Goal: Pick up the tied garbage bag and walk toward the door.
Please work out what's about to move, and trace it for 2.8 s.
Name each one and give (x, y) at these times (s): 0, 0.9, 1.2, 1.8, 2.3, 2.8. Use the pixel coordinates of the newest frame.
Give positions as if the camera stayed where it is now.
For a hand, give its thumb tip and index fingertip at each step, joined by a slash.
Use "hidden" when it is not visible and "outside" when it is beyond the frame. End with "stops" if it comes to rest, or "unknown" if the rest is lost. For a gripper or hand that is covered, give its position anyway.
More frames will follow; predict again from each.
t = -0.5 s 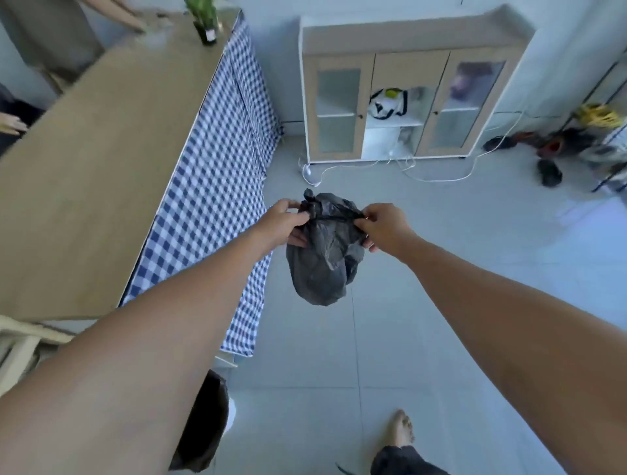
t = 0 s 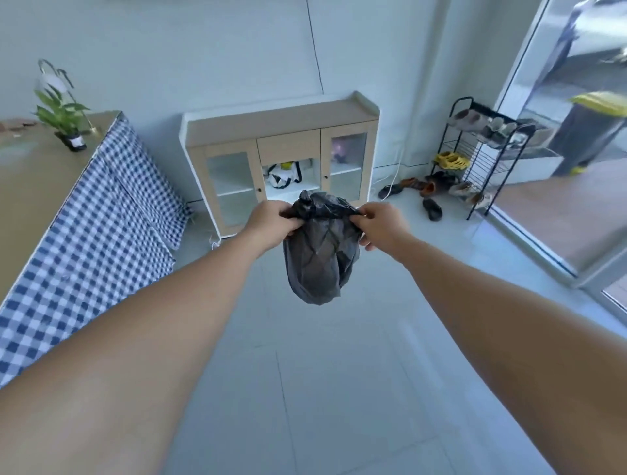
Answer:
tied black garbage bag: (320, 248) (532, 197) (560, 210) (551, 249) (514, 297) (518, 296)
left hand: (302, 221)/(299, 223) (527, 178)/(523, 179) (552, 197)/(550, 197) (538, 246)/(532, 247) (502, 293)/(499, 294) (518, 280)/(514, 283)
right hand: (356, 218)/(353, 224) (572, 198)/(563, 200) (591, 218)/(584, 220) (565, 268)/(558, 269) (526, 310)/(521, 309) (542, 297)/(546, 301)

